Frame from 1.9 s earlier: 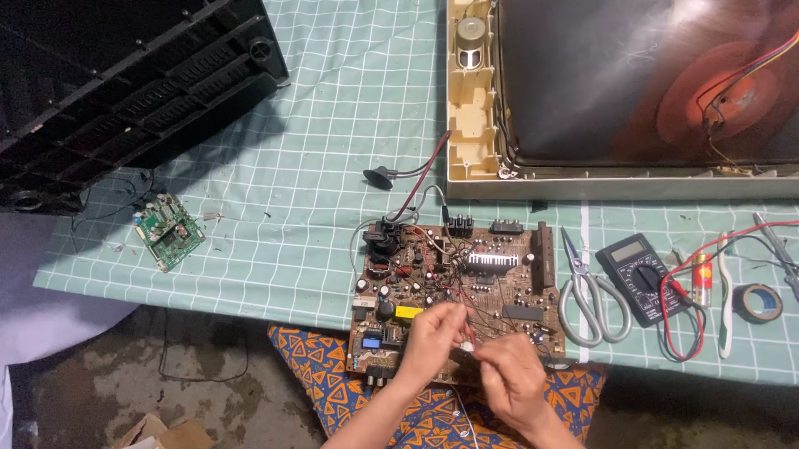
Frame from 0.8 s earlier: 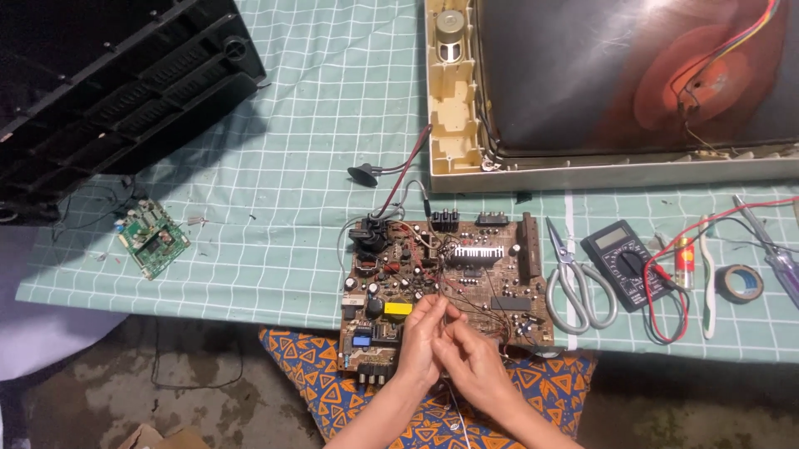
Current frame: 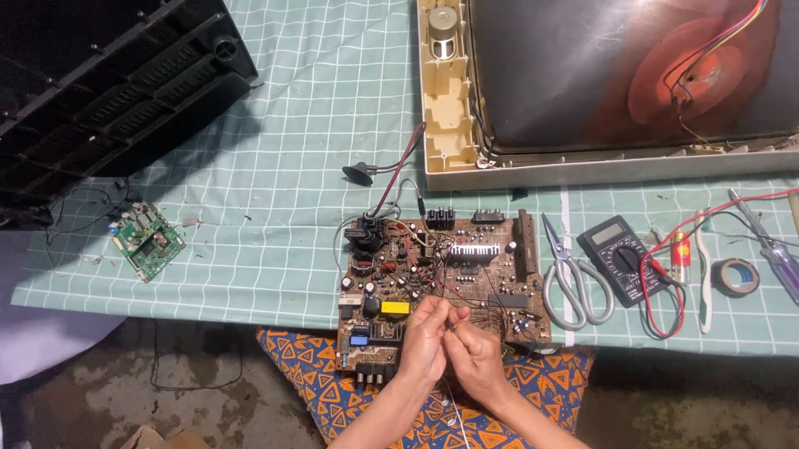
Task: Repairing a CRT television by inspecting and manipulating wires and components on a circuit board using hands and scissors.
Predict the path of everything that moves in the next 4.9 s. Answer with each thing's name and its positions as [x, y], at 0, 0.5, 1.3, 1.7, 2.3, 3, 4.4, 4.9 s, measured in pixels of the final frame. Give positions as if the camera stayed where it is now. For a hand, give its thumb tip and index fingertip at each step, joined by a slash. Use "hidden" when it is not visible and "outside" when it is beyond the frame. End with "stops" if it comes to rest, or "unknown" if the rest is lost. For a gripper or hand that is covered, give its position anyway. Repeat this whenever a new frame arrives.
small brown circuit board with white socket: hidden hidden hidden [466, 352] [484, 352] [483, 326] [449, 351] [458, 378]
thin black wire: hidden hidden hidden hidden [483, 267] [533, 288] hidden hidden
left hand: [448, 305]/[446, 309] [447, 298]/[458, 287] [424, 331]/[428, 341] [442, 326]/[429, 295] [476, 366]/[471, 355] [462, 343]/[464, 340] [424, 343]/[431, 345] outside/[467, 412]
right hand: [449, 334]/[463, 359] [465, 338]/[467, 358] [451, 310]/[462, 277] [502, 304]/[492, 306] [504, 284]/[497, 267] [566, 267]/[566, 259] [509, 307]/[506, 283] [547, 346]/[538, 341]

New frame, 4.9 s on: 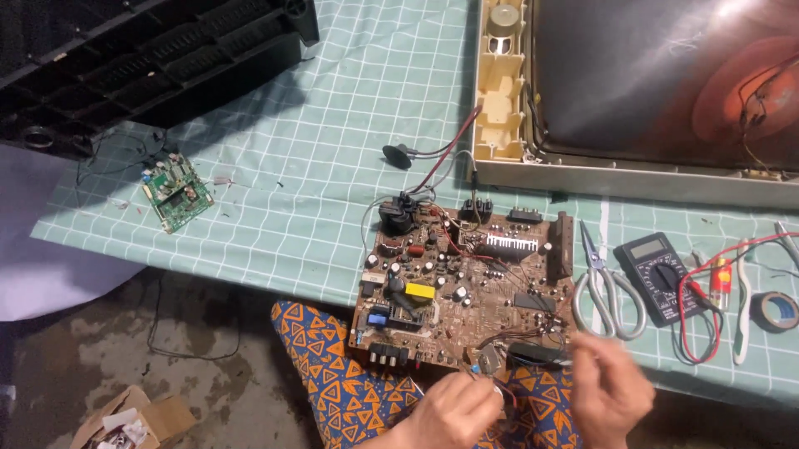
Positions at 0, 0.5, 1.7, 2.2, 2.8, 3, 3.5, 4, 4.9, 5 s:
small brown circuit board with white socket: [487, 364] [502, 394] [486, 392] [466, 386] [474, 386] [477, 387] [484, 389] [479, 387] stops
thin black wire: hidden [509, 368] [490, 332] [475, 324] [481, 317] [483, 316] [479, 315] [475, 315] [494, 324] [496, 324]
piece of black tape: hidden [489, 324] [505, 316] [608, 305] [532, 332] [534, 324] [556, 328] [655, 249] [600, 245] [600, 245]
left hand: [508, 447]/[488, 404] outside [495, 337]/[499, 339] [466, 332]/[468, 348] [477, 333]/[487, 332] [478, 333]/[490, 332] [474, 333]/[486, 333] [469, 333]/[480, 330] [488, 338]/[496, 335] [489, 341]/[495, 336]
right hand: [582, 347]/[573, 340] [502, 349]/[496, 334] [514, 319]/[501, 329] [632, 292]/[617, 291] [542, 316]/[531, 311] [547, 311]/[536, 299] [575, 313]/[567, 304] [671, 260]/[665, 245] [502, 323]/[498, 311] [503, 324]/[502, 326]

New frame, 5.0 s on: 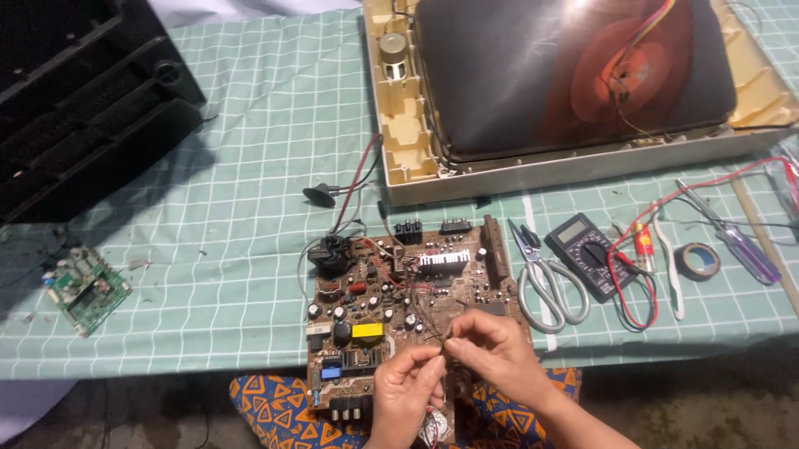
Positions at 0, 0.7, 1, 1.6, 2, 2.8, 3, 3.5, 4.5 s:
grey-handled scissors: [539, 273] [537, 268] [534, 268] [603, 338] [455, 385] [421, 374] [414, 378] [407, 376] [407, 376]
small brown circuit board with white socket: [436, 422] [424, 380] [423, 374] [419, 385] [414, 386] [400, 397] [399, 400] [391, 402] [388, 410]
thin black wire: [443, 345] [385, 321] [391, 315] [413, 313] [397, 318] [383, 329] [378, 329] [369, 333] [360, 338]
left hand: [442, 364]/[448, 356] [385, 340]/[392, 331] [388, 332]/[390, 317] [412, 329]/[419, 324] [400, 331]/[405, 326] [387, 344]/[389, 339] [381, 344]/[385, 341] [377, 347]/[378, 342] [375, 354]/[378, 350]
right hand: [446, 345]/[447, 347] [535, 289]/[551, 268] [536, 289]/[552, 267] [575, 337]/[603, 308] [443, 429]/[455, 351] [408, 422]/[433, 337] [402, 420]/[427, 336] [397, 424]/[419, 335] [400, 410]/[413, 338]

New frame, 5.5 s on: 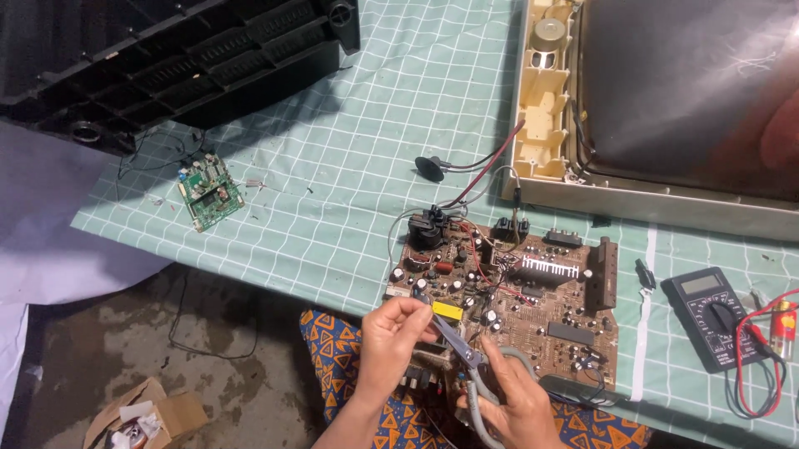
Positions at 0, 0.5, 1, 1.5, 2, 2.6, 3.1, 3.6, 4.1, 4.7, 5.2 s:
grey-handled scissors: [479, 372] [482, 371] [482, 371] [482, 373] [480, 373] [482, 374] [485, 375] [507, 378] [528, 370] [518, 398] [516, 370]
small brown circuit board with white socket: [459, 393] [458, 394] [458, 393] [460, 395] [459, 397] [462, 398] [465, 399] [467, 402] [472, 403] [480, 411] [476, 411]
thin black wire: [433, 313] [429, 314] [435, 314] [436, 314] [435, 316] [441, 320] [443, 322] [462, 337] [470, 344] stops
left hand: [429, 312]/[434, 316] [425, 311]/[429, 316] [429, 314]/[436, 316] [430, 316]/[433, 317] [430, 319]/[436, 319] [438, 323]/[443, 323] [439, 323]/[445, 326] [453, 330]/[459, 328] [463, 335]/[466, 341] [473, 330]/[470, 337] [469, 331]/[463, 334]
right hand: [462, 398]/[487, 339] [462, 428]/[499, 335] [463, 425]/[498, 338] [466, 424]/[499, 340] [464, 428]/[496, 342] [464, 418]/[495, 344] [466, 432]/[503, 340] [484, 400]/[507, 349] [498, 366]/[512, 332] [489, 392]/[510, 347] [485, 368]/[495, 331]

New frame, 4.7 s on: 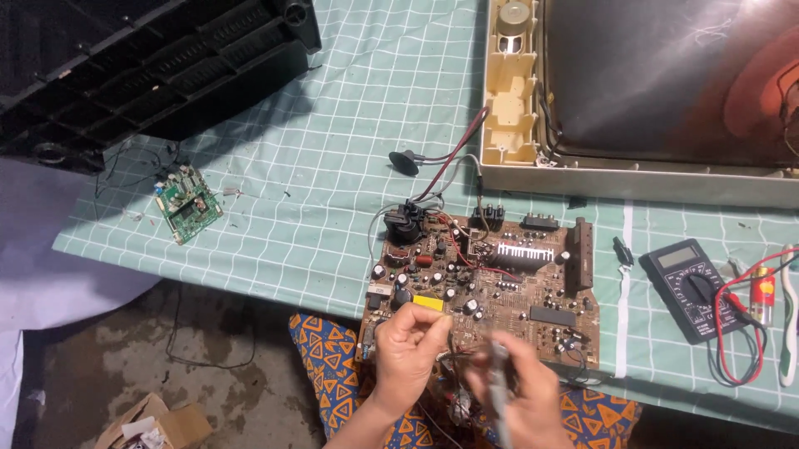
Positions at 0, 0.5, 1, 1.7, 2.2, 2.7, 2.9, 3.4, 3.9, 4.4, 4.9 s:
grey-handled scissors: [498, 384] [495, 356] [523, 316] [518, 304] [525, 334] [522, 352] [505, 353] stops
small brown circuit board with white socket: [458, 399] [456, 399] [462, 392] [466, 389] [463, 389] [460, 385] stops
thin black wire: [451, 334] [451, 336] [467, 333] [469, 318] [461, 324] [455, 321] [446, 315] stops
left hand: [448, 320]/[446, 328] [446, 321]/[440, 325] [452, 324]/[452, 341] [454, 321]/[462, 324] [448, 312]/[443, 330] [442, 302]/[443, 317] [438, 304]/[439, 317] [443, 310]/[445, 326] [441, 308]/[444, 322] stops
right hand: [470, 380]/[488, 334] [465, 357]/[473, 319] [485, 341]/[482, 303] [484, 324]/[481, 293] [494, 329]/[502, 295] [489, 382]/[520, 318] [474, 404]/[507, 322] [474, 400]/[512, 326] [481, 387]/[509, 326] stops

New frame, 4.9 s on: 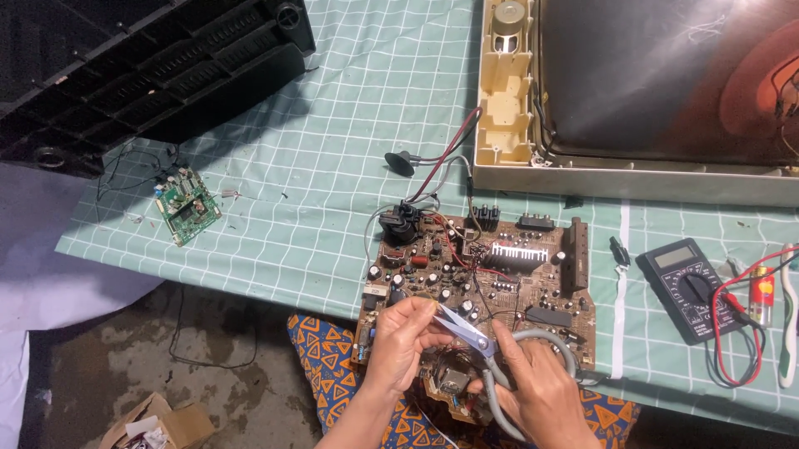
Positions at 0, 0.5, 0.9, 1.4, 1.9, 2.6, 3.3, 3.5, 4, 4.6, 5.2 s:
left hand: [436, 307]/[440, 315] [437, 307]/[444, 316] [437, 307]/[445, 315] [439, 308]/[446, 317] [440, 307]/[447, 317] [444, 309]/[451, 320] [443, 310]/[450, 319] [446, 312]/[453, 321] stops
right hand: [474, 383]/[501, 324] [467, 406]/[499, 324] [468, 408]/[496, 325] [473, 399]/[498, 328] [475, 391]/[497, 330] [469, 401]/[497, 330] [470, 413]/[500, 325] [468, 419]/[497, 325] [470, 410]/[497, 328] [471, 398]/[499, 332] [474, 398]/[497, 330]

